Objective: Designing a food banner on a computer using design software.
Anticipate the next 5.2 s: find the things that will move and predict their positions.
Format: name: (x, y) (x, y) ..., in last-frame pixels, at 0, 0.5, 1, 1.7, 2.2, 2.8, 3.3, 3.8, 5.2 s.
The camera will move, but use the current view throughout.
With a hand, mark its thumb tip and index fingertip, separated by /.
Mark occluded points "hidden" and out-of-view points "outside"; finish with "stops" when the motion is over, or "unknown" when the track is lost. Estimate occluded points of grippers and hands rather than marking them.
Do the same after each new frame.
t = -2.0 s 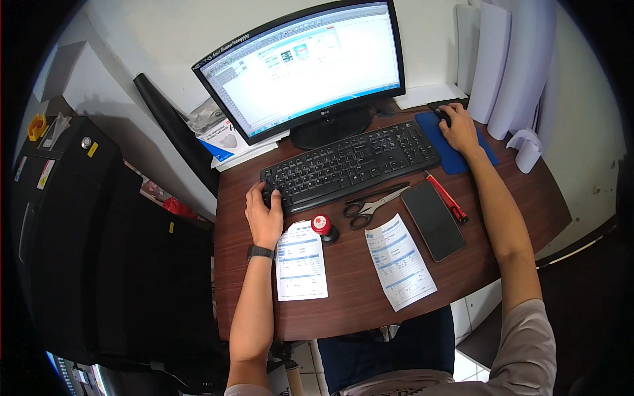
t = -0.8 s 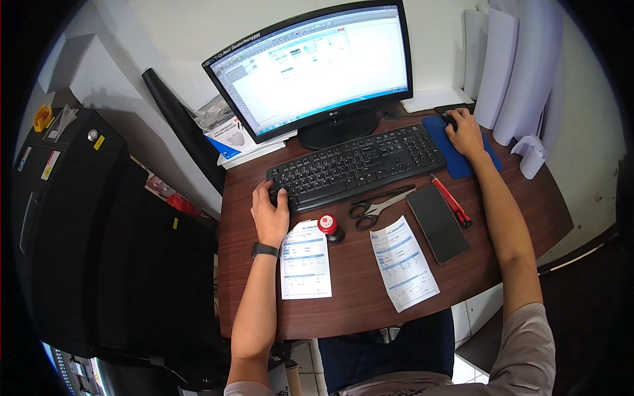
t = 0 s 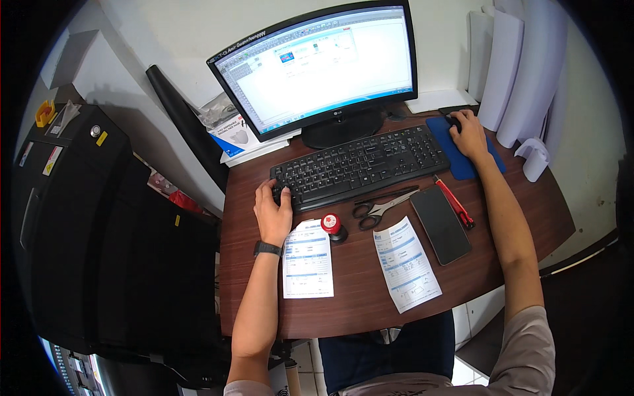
left hand: (285, 189)/(274, 181) (285, 189)/(274, 181) (259, 184)/(256, 175) outside/(428, 381) outside outside/(368, 384) outside outside outside

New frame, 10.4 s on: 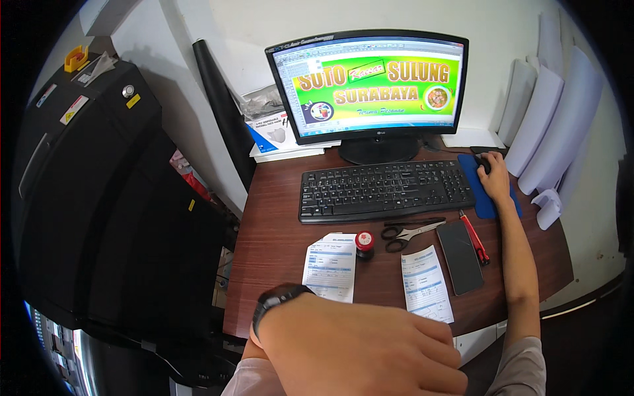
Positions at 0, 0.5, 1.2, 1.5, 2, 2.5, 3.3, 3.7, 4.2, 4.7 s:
left hand: outside (410, 175)/(422, 163) (448, 272)/(454, 263) (433, 382)/(434, 375) (421, 374)/(421, 367) (419, 372)/(417, 367) (419, 372)/(417, 367) (419, 373)/(417, 368) (416, 378)/(417, 367) (416, 372)/(414, 367)

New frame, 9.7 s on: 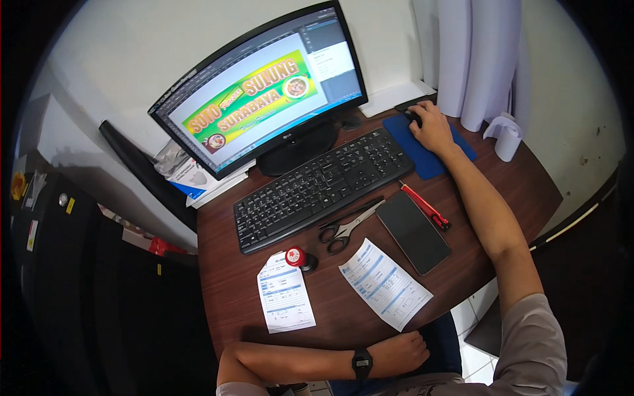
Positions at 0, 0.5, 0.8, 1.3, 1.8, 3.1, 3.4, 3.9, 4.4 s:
left hand: (414, 357)/(414, 353) (346, 289)/(341, 290) (242, 238)/(240, 224) (251, 240)/(248, 228) (252, 240)/(249, 227) (255, 229)/(239, 213) stops
right hand: (414, 122)/(411, 108) (416, 122)/(413, 106) (416, 120)/(414, 103) (415, 124)/(412, 110) (417, 121)/(414, 107) (415, 122)/(412, 105) (414, 122)/(411, 108) (413, 122)/(411, 109) (405, 139)/(404, 108)

